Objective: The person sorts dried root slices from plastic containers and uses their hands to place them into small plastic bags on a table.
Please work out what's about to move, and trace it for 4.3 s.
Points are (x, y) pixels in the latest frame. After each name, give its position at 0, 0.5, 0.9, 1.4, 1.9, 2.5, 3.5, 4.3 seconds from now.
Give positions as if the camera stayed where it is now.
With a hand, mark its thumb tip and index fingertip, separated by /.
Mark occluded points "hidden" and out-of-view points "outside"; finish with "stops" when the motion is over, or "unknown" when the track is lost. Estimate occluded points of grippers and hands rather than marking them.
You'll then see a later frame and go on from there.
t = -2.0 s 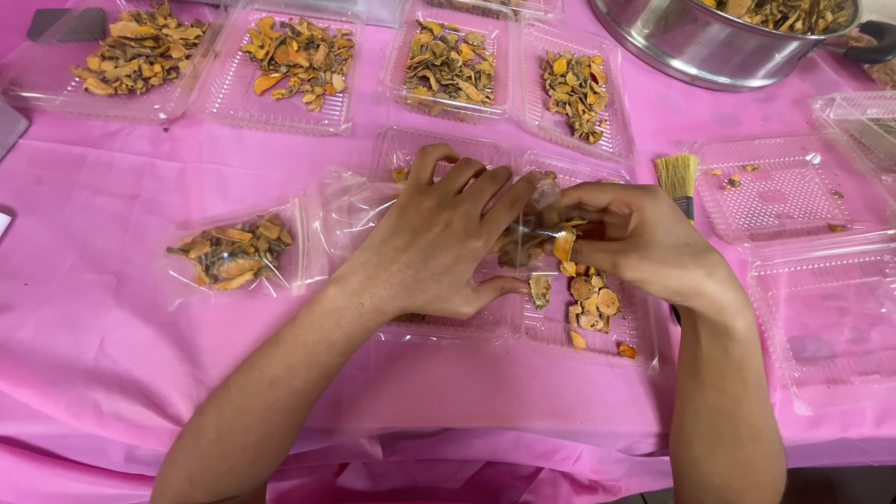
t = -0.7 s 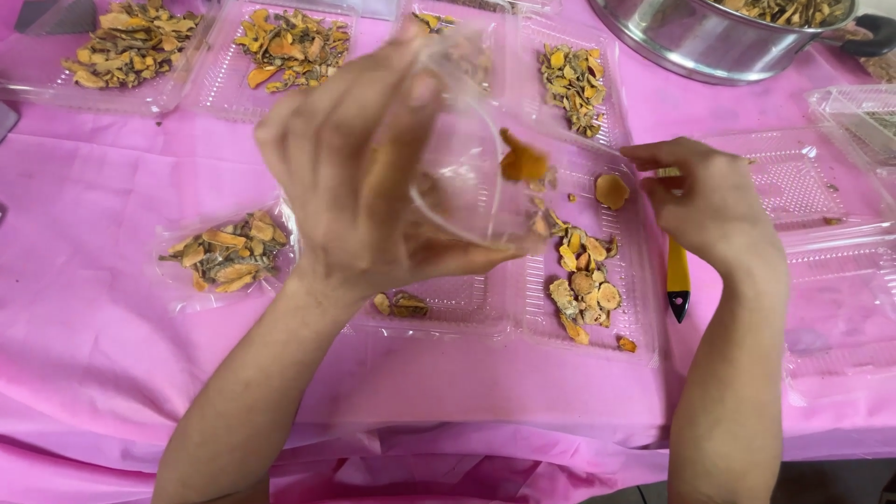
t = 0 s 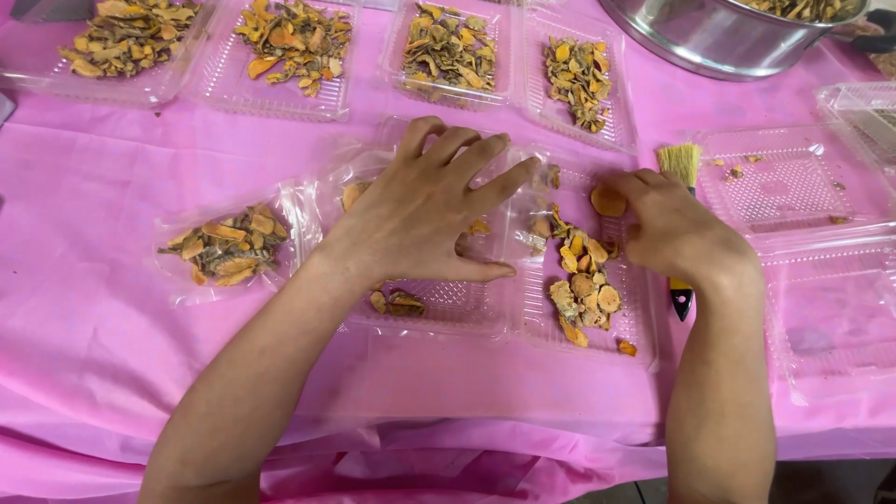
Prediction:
small clear plastic zip bag: (427, 217) (443, 220) (438, 212) (445, 196) (435, 199) (429, 207) (433, 212) (436, 217)
bunch of dried orange root slices: (584, 280) (596, 285) (588, 258) (590, 252) (565, 255) (570, 243) (564, 250) (553, 255)
left hand: (513, 278)/(530, 161) (511, 304)/(557, 196) (508, 290)/(558, 179) (506, 276)/(555, 169) (497, 269)/(543, 166) (515, 268)/(524, 155) (526, 274)/(533, 158) (521, 274)/(532, 158)
right hand: (646, 241)/(600, 177) (579, 346)/(562, 220) (591, 293)/(580, 210) (560, 240)/(556, 204) (548, 247)/(547, 235) (574, 203)/(577, 164) (565, 212)/(576, 179) (561, 217)/(555, 183)

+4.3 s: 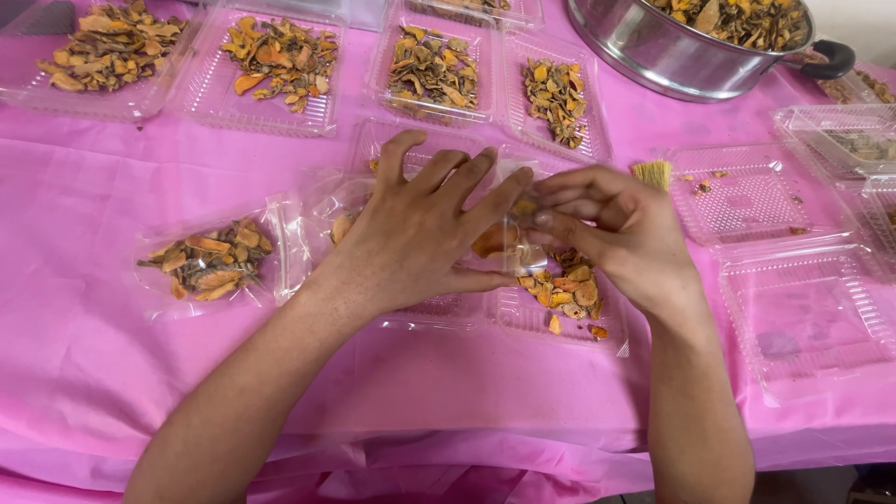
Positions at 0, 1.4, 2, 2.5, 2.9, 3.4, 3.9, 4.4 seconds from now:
bunch of dried orange root slices: (546, 259) (560, 284) (555, 278) (572, 288) (557, 248) (539, 263) (549, 244) (552, 234)
left hand: (509, 283)/(519, 172) (503, 292)/(506, 175) (530, 270)/(513, 146) (511, 286)/(500, 156) (497, 295)/(508, 177) (497, 287)/(505, 178) (491, 284)/(521, 178) (508, 281)/(533, 175)
right hand: (546, 228)/(540, 195) (545, 245)/(535, 230) (544, 213)/(532, 167) (559, 312)/(549, 253) (557, 260)/(553, 232) (512, 298)/(532, 256) (544, 267)/(542, 234) (558, 253)/(549, 209)

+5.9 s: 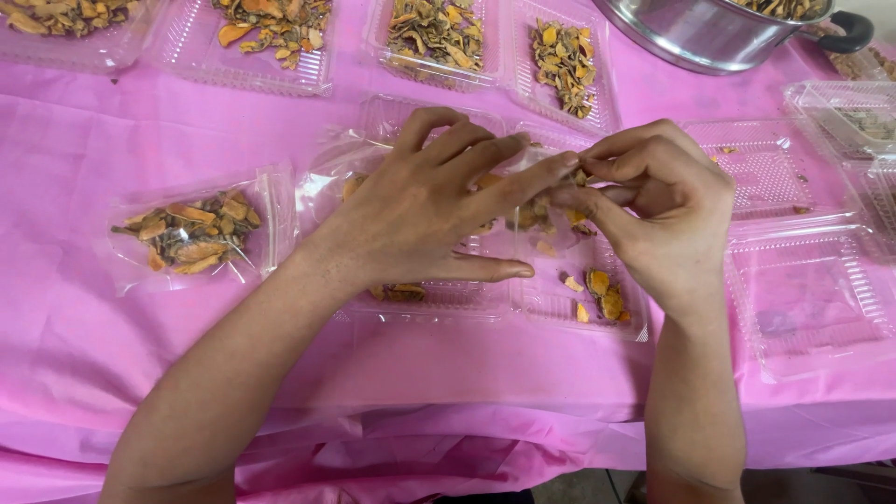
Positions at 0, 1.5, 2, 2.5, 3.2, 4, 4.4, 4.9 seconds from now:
small clear plastic zip bag: (441, 203) (417, 177) (420, 184) (417, 184) (437, 187) (429, 195) stops
bunch of dried orange root slices: (553, 207) (591, 272) (590, 266) (581, 256) (514, 197) (491, 214) stops
left hand: (524, 274)/(560, 160) (498, 237)/(522, 119) (493, 249)/(517, 135) (491, 249)/(517, 134) (538, 256)/(546, 110) (503, 267)/(538, 142) stops
right hand: (557, 189)/(597, 191) (559, 223)/(562, 198) (568, 282)/(573, 189) (576, 259)/(560, 248) (605, 170)/(598, 156) (562, 264)/(559, 258) (600, 204)/(603, 186) (573, 212)/(539, 184)

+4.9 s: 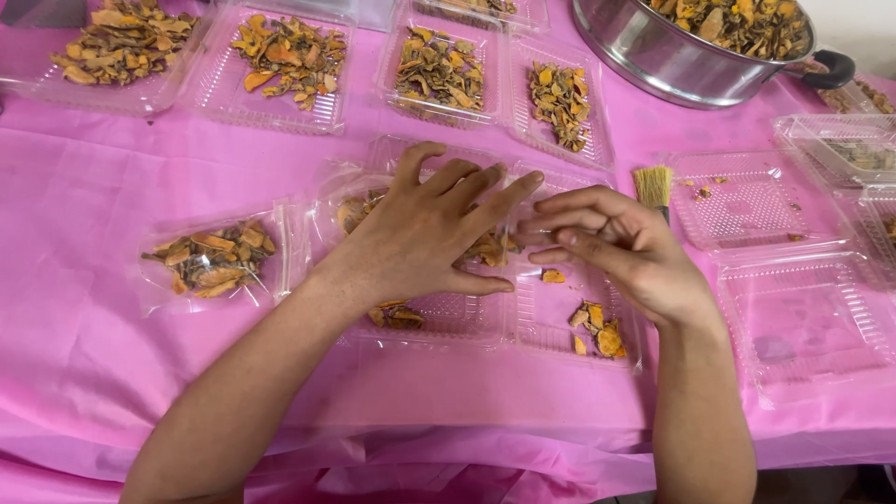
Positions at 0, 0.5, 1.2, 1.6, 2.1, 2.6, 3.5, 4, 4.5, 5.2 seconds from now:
small clear plastic zip bag: (431, 231) (437, 229) (435, 231) (433, 233) (431, 231) (430, 229) (434, 235) (432, 233) (447, 241) (460, 246)
bunch of dried orange root slices: (490, 246) (496, 243) (495, 246) (494, 248) (491, 242) (490, 243) (497, 246) (496, 245) (511, 261) (520, 265)
left hand: (509, 297)/(533, 176) (505, 296)/(528, 172) (499, 299)/(530, 180) (501, 302)/(530, 179) (502, 294)/(527, 174) (496, 296)/(525, 173) (497, 300)/(531, 180) (502, 298)/(531, 178) (523, 315)/(557, 199) (535, 325)/(559, 197)
right hand: (567, 243)/(535, 218) (617, 343)/(582, 313) (634, 333)/(572, 257) (597, 304)/(578, 289) (602, 328)/(569, 260) (619, 336)/(572, 288) (592, 303)/(567, 246) (574, 290)/(559, 276) (562, 255)/(585, 232) (571, 273)/(598, 268)

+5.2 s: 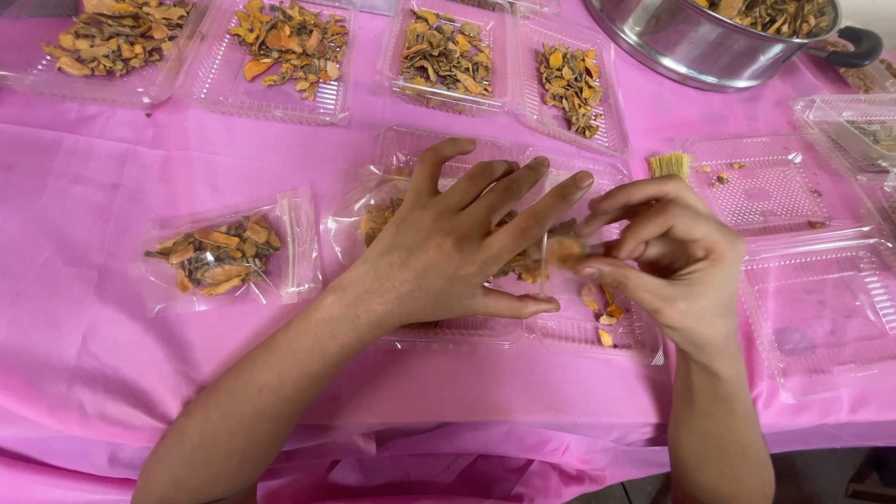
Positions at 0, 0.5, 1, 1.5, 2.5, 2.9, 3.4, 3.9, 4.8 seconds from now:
small clear plastic zip bag: (469, 238) (452, 229) (448, 229) (452, 232) (455, 233) (456, 233) (459, 238) (462, 236) (453, 242)
bunch of dried orange root slices: (532, 256) (515, 237) (513, 234) (517, 240) (519, 238) (520, 238) (526, 247) (526, 240) (524, 249)
left hand: (547, 317)/(574, 186) (546, 292)/(554, 166) (545, 290)/(552, 163) (556, 299)/(560, 166) (547, 289)/(552, 160) (545, 288)/(554, 162) (544, 299)/(560, 171) (551, 286)/(557, 163) (552, 310)/(558, 170)
right hand: (586, 264)/(615, 259) (603, 328)/(577, 274) (585, 293)/(576, 279) (589, 235)/(598, 226) (620, 309)/(600, 313) (643, 235)/(629, 228) (625, 245)/(613, 232) (672, 326)/(621, 303) (583, 248)/(580, 234)

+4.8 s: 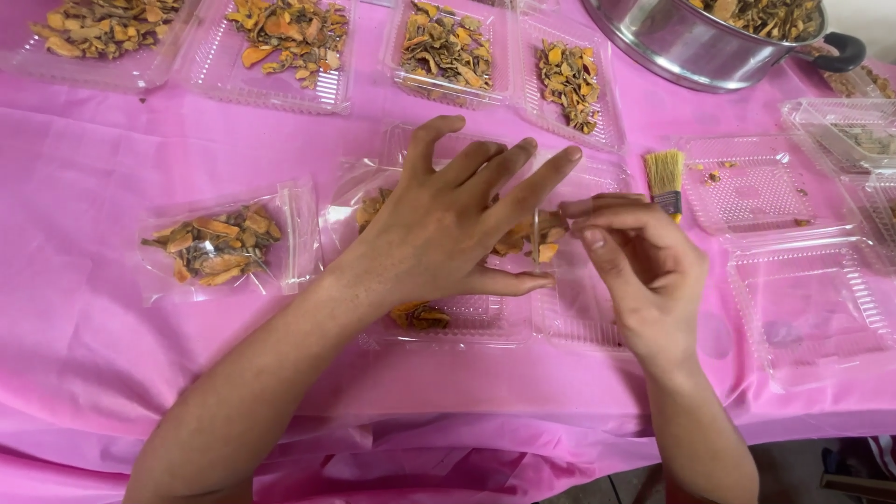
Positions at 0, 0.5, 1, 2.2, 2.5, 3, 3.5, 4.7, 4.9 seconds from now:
small clear plastic zip bag: (459, 227) (378, 140) (512, 241) (627, 186) (627, 178) (625, 184) (636, 191) (610, 189) (597, 214)
bunch of dried orange root slices: (529, 235) (366, 201) (496, 290) (578, 195) (569, 183) (573, 190) (577, 190) (560, 178) (549, 200)
left hand: (554, 296)/(566, 156) (273, 113)/(384, 2) (454, 157)/(533, 103) (515, 186)/(495, 196) (484, 164)/(499, 164) (480, 160)/(484, 176) (508, 178)/(504, 168) (488, 152)/(487, 145) (476, 155)/(485, 137)
right hand: (586, 235)/(584, 222) (638, 222)/(627, 222) (529, 306)/(558, 196) (761, 199)/(777, 197) (716, 194)/(717, 178) (714, 192)/(715, 203) (725, 205)/(722, 224) (697, 213)/(707, 214) (706, 206)/(700, 216)

